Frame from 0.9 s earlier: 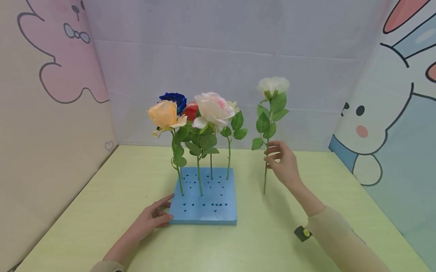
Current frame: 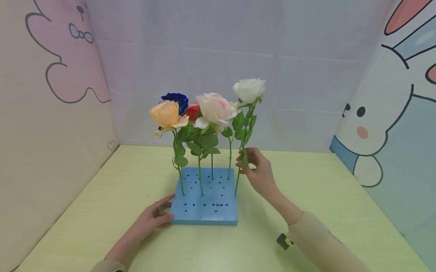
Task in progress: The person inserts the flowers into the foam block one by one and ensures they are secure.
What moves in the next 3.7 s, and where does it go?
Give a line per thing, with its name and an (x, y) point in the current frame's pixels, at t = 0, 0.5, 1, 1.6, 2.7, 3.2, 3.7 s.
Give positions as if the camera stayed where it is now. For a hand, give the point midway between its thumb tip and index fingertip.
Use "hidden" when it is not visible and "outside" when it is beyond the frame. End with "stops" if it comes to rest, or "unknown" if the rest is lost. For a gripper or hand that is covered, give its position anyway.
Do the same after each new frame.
white artificial rose: (246, 125) (244, 127) (236, 129) (233, 131) (232, 138) stops
right hand: (239, 158) (233, 158) (227, 159) (224, 162) (221, 173) stops

